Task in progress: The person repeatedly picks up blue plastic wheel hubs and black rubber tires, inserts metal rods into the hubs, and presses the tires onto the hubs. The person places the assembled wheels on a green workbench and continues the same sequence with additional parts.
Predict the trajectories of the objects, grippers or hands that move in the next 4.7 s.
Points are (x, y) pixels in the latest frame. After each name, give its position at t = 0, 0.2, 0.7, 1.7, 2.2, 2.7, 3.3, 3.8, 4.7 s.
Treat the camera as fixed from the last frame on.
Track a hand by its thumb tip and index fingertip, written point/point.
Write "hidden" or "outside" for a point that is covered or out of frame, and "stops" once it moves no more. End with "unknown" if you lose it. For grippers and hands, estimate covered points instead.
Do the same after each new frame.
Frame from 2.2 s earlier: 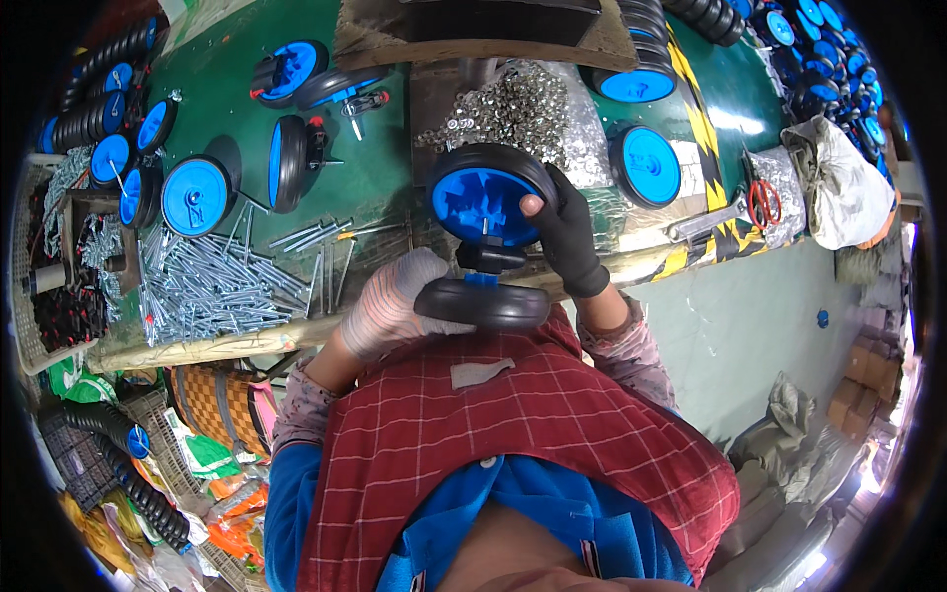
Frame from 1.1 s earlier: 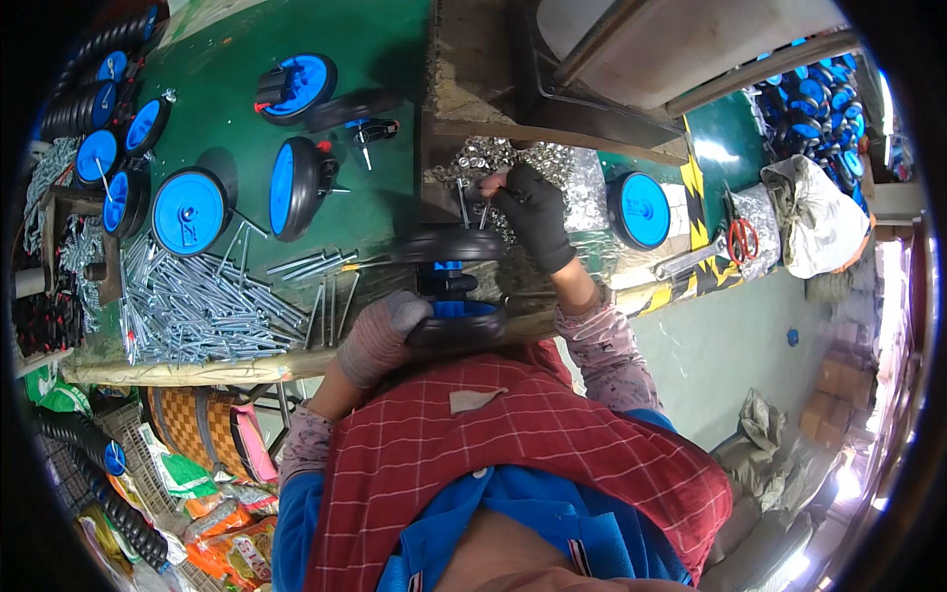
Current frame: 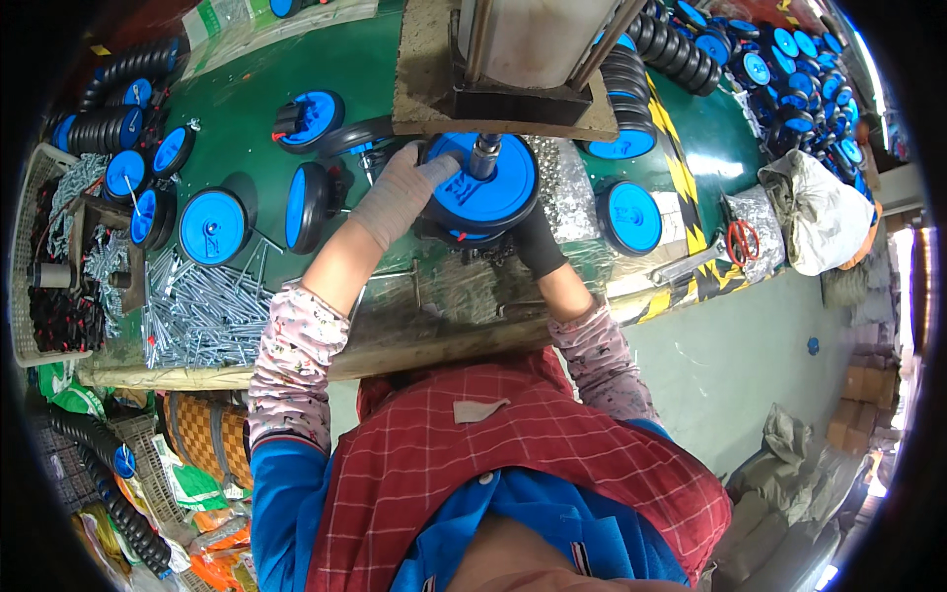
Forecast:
blue wheel with axle and black bracket: (479, 176) (498, 223) hidden hidden hidden hidden hidden hidden hidden
blue wheel with axle and black bracket: (357, 136) (357, 136) (347, 150) (478, 354) (478, 352) (448, 340) (449, 344) (445, 336) (482, 175)
blue wheel with black tire: (630, 218) (630, 218) (630, 218) (549, 242) (501, 251) (453, 263) (452, 267) (450, 262) (473, 226)
left hand: (463, 159)/(440, 149) (395, 158)/(395, 139) (349, 129)/(351, 127) (447, 369)/(443, 326) (469, 374)/(470, 332) (435, 350)/(426, 317) (431, 359)/(419, 320) (438, 356)/(431, 319) (459, 157)/(450, 145)
right hand: (506, 191)/(495, 178) (546, 196)/(536, 185) (713, 183)/(716, 159) (610, 244)/(569, 210) (560, 244)/(522, 222) (511, 206)/(514, 201) (500, 204)/(498, 196) (487, 220)/(487, 211) (507, 190)/(498, 175)

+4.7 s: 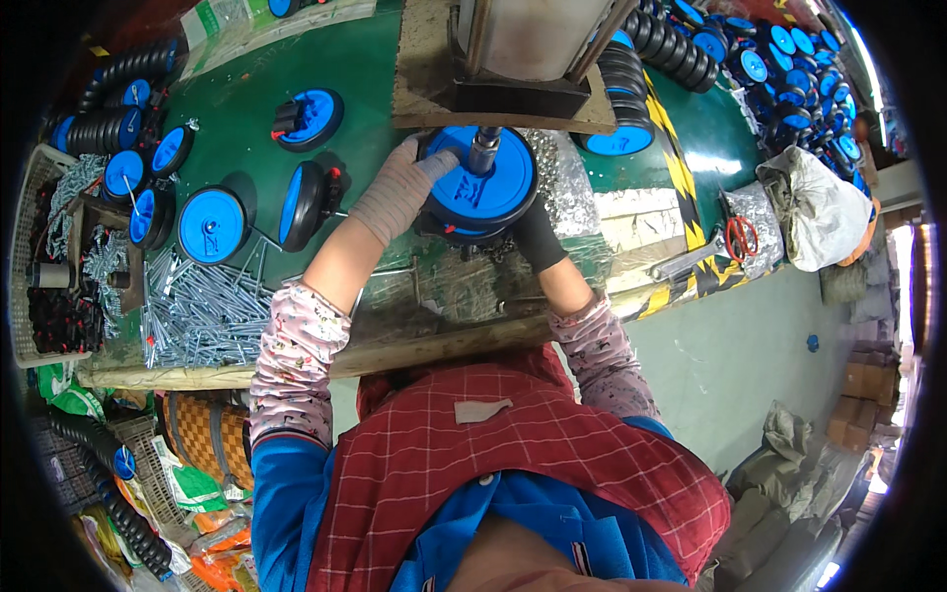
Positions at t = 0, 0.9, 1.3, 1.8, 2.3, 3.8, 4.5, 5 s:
blue wheel with axle and black bracket: (302, 206) (300, 241) (428, 309) (436, 316) (466, 333) (435, 334) (437, 334) (443, 320)
blue wheel with black tire: (618, 139) (612, 140) (614, 139) (647, 213) (619, 242) (427, 263) (431, 266) (438, 251)
blue wheel with black tire: hidden (616, 117) (630, 131) (614, 160) stops
blue wheel with black tire: hidden (619, 99) (647, 122) (588, 168) stops
left hand: (456, 154)/(447, 143) (297, 247)/(302, 223) (399, 330)/(399, 290) (418, 343)/(409, 304) (440, 348)/(445, 322) (415, 349)/(405, 320) (418, 347)/(411, 324) (428, 336)/(420, 297)
right hand: (504, 187)/(495, 173) (614, 142)/(622, 113) (648, 136)/(655, 120) (650, 235)/(647, 219) (631, 221)/(638, 228) (530, 255)/(536, 251) (487, 209)/(489, 200) (489, 216)/(485, 209)

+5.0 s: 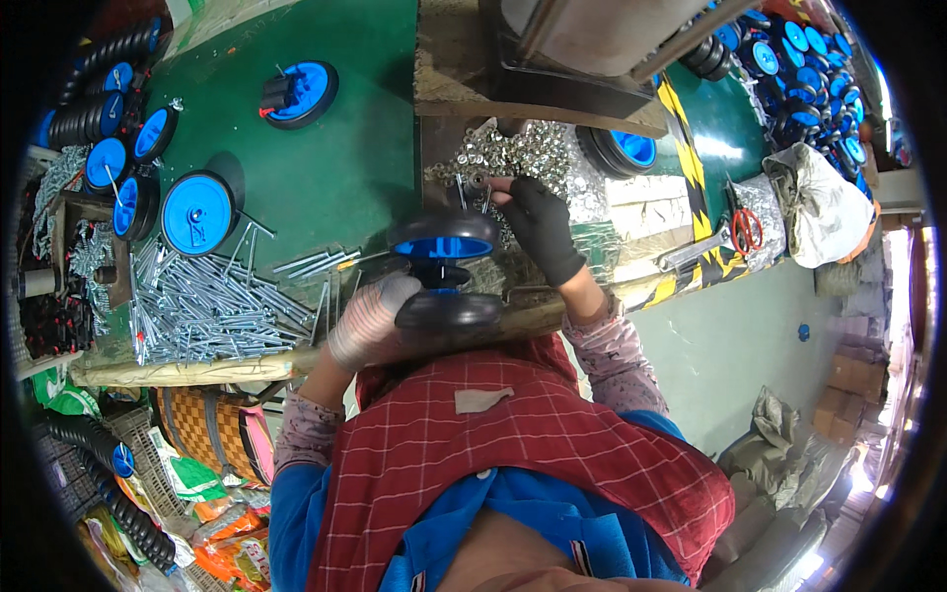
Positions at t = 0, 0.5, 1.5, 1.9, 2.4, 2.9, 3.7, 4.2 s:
blue wheel with axle and black bracket: (450, 312) (486, 152) hidden hidden hidden hidden hidden hidden
blue wheel with black tire: (444, 237) (478, 206) hidden hidden hidden hidden hidden hidden
blue wheel with axle and black bracket: (300, 93) (300, 93) (302, 98) (391, 230) (521, 343) (453, 327) stops
blue wheel with black tire: (629, 148) (629, 148) (629, 148) (637, 154) (547, 240) (458, 252) (452, 245) (451, 245)
left hand: (433, 327)/(425, 286) (473, 128)/(453, 130) (318, 131)/(303, 116) (375, 249)/(351, 210) (487, 370)/(475, 307) (439, 347)/(424, 315) stops
right hand: (499, 199)/(495, 191) (513, 167)/(504, 151) (690, 124)/(687, 118) (640, 153)/(652, 150) (556, 228)/(566, 204) (530, 189)/(533, 182) (528, 176)/(528, 171) (502, 188)/(497, 177)

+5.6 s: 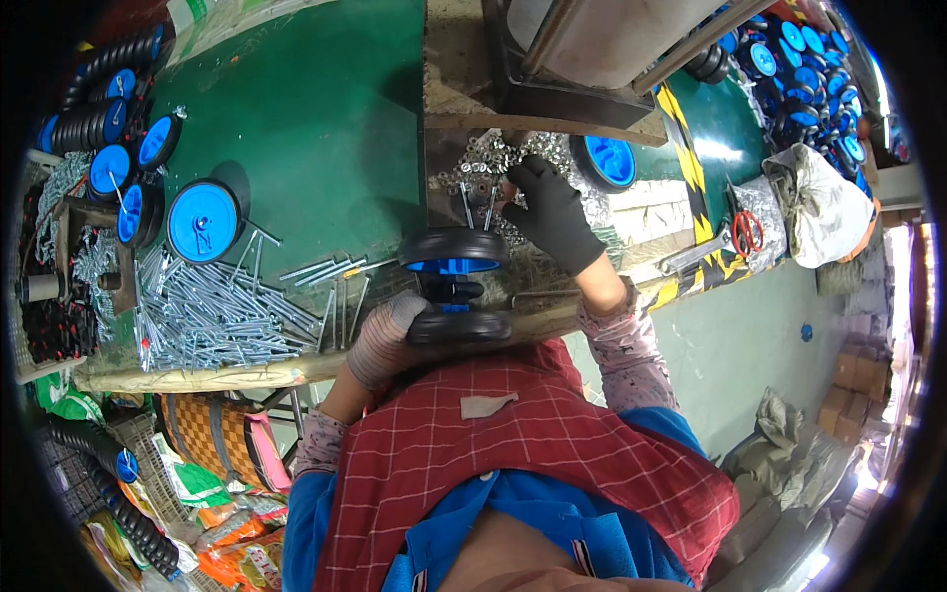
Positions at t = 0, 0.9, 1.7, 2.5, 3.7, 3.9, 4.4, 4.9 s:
blue wheel with axle and black bracket: (459, 326) (468, 284) (502, 186) hidden hidden hidden hidden hidden
blue wheel with black tire: (454, 252) (472, 216) (467, 218) hidden hidden hidden hidden hidden
blue wheel with black tire: (605, 160) (605, 160) (605, 160) (616, 156) (480, 272) (466, 267) (463, 266) (468, 252)
blue wheel with axle and black bracket: (203, 221) (203, 221) (203, 221) (220, 204) (473, 347) (458, 344) (459, 343) (460, 315)
left hand: (460, 332)/(469, 311) (455, 290)/(434, 241) (431, 167)/(435, 145) (226, 216)/(204, 199) (470, 371)/(475, 335) (449, 366)/(436, 335) (447, 368)/(430, 330) (452, 330)/(430, 283)
right hand: (509, 206)/(507, 182) (504, 233)/(503, 202) (546, 175)/(535, 158) (632, 158)/(639, 160) (518, 248)/(518, 234) (507, 217)/(507, 206) (499, 195)/(495, 185) (499, 214)/(500, 192)

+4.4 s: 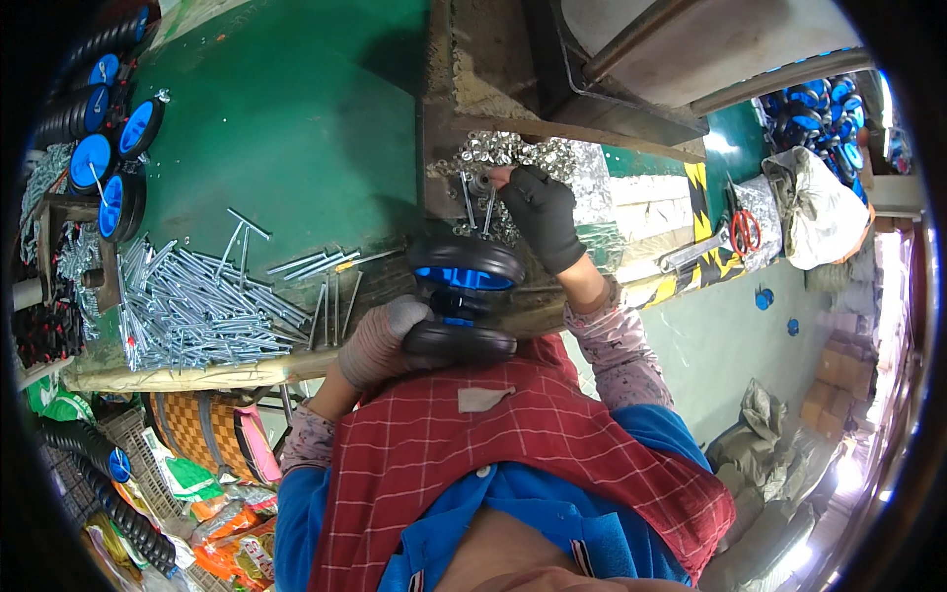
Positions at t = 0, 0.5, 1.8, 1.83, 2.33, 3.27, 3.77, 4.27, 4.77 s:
blue wheel with axle and black bracket: (459, 342) (468, 323) hidden hidden hidden hidden hidden hidden hidden
blue wheel with axle and black bracket: hidden hidden hidden hidden hidden outside outside (200, 165) (200, 165)
blue wheel with axle and black bracket: hidden hidden hidden hidden hidden hidden (298, 45) (150, 215) (150, 215)
blue wheel with axle and black bracket: hidden hidden hidden hidden hidden outside (333, 5) (224, 214) (224, 214)
blue wheel with axle and black bracket: hidden hidden hidden hidden hidden hidden outside outside (272, 122)
left hand: (444, 366)/(428, 327) (452, 329)/(428, 279) (304, 327)/(305, 304) (312, 331)/(313, 309) (224, 264)/(231, 241) outside outside outside (247, 128)/(267, 112)
right hand: (501, 186)/(498, 176) (501, 207)/(502, 183) (830, 104)/(829, 94) (827, 92)/(822, 79) (301, 249)/(290, 237) outside outside outside (481, 27)/(496, 27)

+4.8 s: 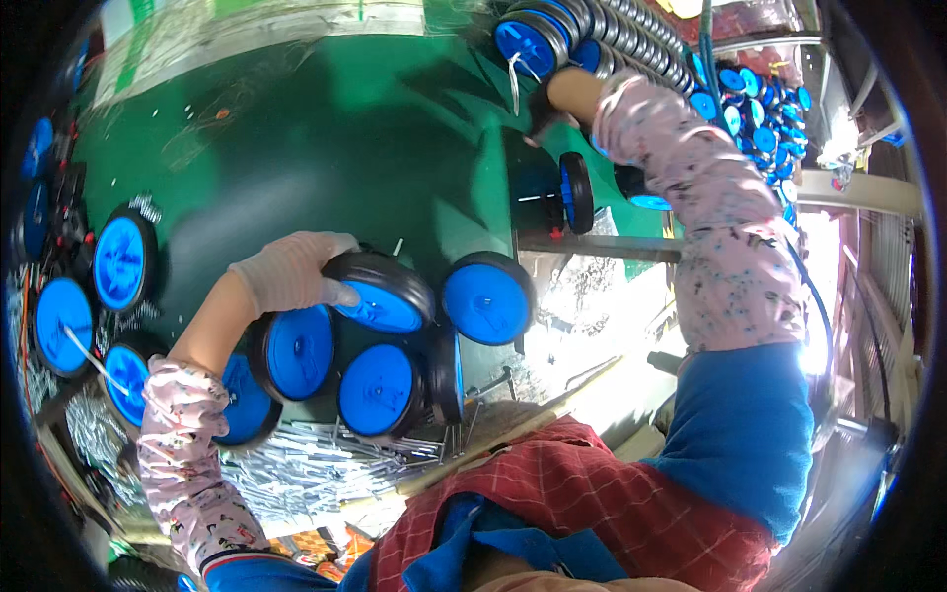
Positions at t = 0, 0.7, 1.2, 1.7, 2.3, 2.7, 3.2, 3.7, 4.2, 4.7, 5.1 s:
blue wheel with axle and black bracket: (576, 192) (504, 418) (577, 464) (554, 408) (567, 427) (556, 426) (559, 421) (593, 435) (588, 438) (560, 422) (557, 422)
blue wheel with axle and black bracket: (379, 292) (434, 300) stops
blue wheel with black tire: (639, 178) (639, 178) (639, 178) (634, 178) (647, 290) (636, 276) (641, 299) (586, 349) (572, 355) (527, 355) (527, 356)
blue wheel with black tire: hidden hidden hidden (653, 171) (661, 282) (626, 280) (654, 298) stops
blue wheel with black tire: hidden hidden hidden (671, 165) (652, 239) (652, 239) (652, 239) (652, 239) (652, 239) hidden hidden
left hand: (351, 303)/(351, 266) (555, 452)/(567, 428) (518, 461)/(527, 461) (518, 428)/(533, 423) (527, 438)/(542, 431) (514, 434)/(525, 425) (524, 433)/(538, 424) (572, 444)/(576, 427) (582, 450)/(573, 433) (532, 426)/(533, 417) (537, 429)/(532, 420)
right hand: (527, 129)/(534, 123) (457, 220)/(453, 157) (565, 422)/(539, 417) (654, 180)/(667, 166) (657, 299)/(683, 285) (647, 287)/(658, 270) (632, 327)/(652, 303) (641, 361)/(613, 334) (621, 372)/(595, 342) (563, 305)/(562, 296) (571, 302)/(568, 292)

